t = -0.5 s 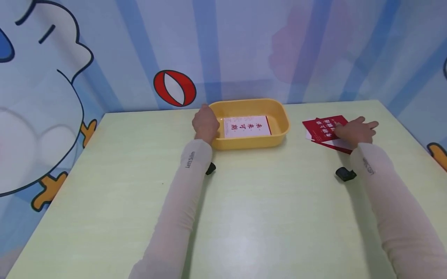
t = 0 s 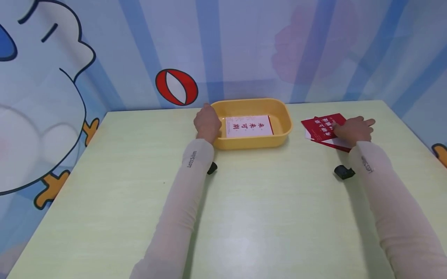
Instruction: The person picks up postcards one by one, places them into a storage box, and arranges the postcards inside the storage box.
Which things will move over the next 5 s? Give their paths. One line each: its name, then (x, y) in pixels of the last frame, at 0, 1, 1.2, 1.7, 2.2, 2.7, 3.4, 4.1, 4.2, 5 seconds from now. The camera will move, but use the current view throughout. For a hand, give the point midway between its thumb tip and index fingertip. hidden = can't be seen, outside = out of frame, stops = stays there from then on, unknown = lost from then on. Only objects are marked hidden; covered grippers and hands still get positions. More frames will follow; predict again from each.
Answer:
red postcard with white lettering: (325, 127) (323, 126) (323, 125) (326, 123) (324, 123) (323, 114) (319, 109) (315, 108) (313, 107) (297, 105)
right hand: (338, 126) (336, 124) (337, 123) (338, 126) (339, 124) (338, 117) (333, 113) (328, 110) (325, 108) (311, 108)

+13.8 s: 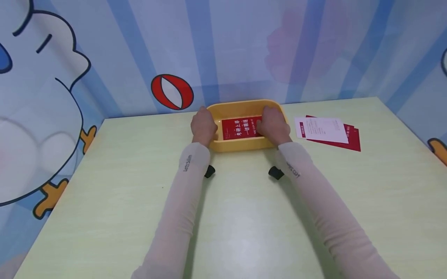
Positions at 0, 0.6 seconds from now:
right hand: (257, 122) (261, 114)

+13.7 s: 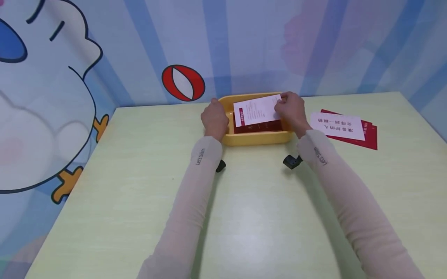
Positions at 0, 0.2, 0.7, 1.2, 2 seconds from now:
white postcard with small print and red label: (258, 110) (259, 111) (258, 117) stops

